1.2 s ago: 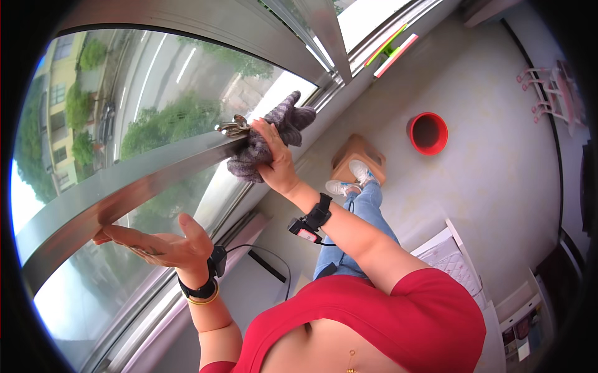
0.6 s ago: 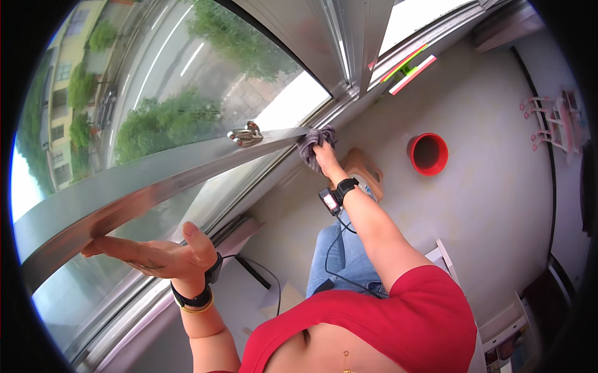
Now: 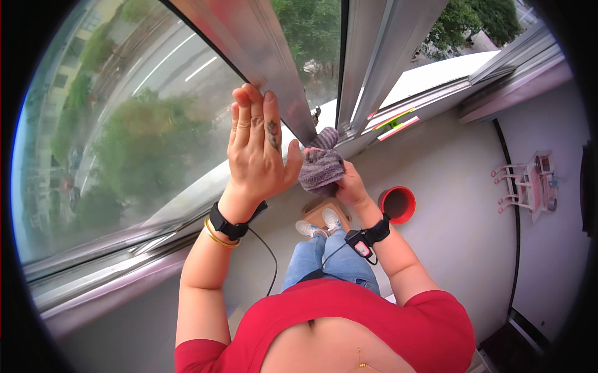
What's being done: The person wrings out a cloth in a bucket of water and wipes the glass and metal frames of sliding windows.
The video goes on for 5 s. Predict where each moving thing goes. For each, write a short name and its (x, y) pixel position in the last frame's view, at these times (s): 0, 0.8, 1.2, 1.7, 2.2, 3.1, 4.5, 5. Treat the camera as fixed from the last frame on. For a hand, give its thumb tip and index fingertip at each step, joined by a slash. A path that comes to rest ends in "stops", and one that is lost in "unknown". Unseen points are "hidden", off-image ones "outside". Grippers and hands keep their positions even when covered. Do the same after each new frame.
gray-purple striped cloth: (321, 168) (199, 225) (190, 256) (94, 253) (120, 130) hidden (49, 242) (185, 243)
left hand: (291, 140)/(266, 90) (252, 219)/(255, 208) (185, 260)/(182, 234) (100, 241)/(91, 223) (118, 135)/(107, 118) unknown
right hand: (328, 164)/(315, 146) (205, 230)/(176, 191) (214, 249)/(182, 246) (218, 174)/(197, 165) (270, 68)/(269, 23) (264, 77)/(261, 38) (264, 61)/(261, 19) (259, 56)/(255, 8)

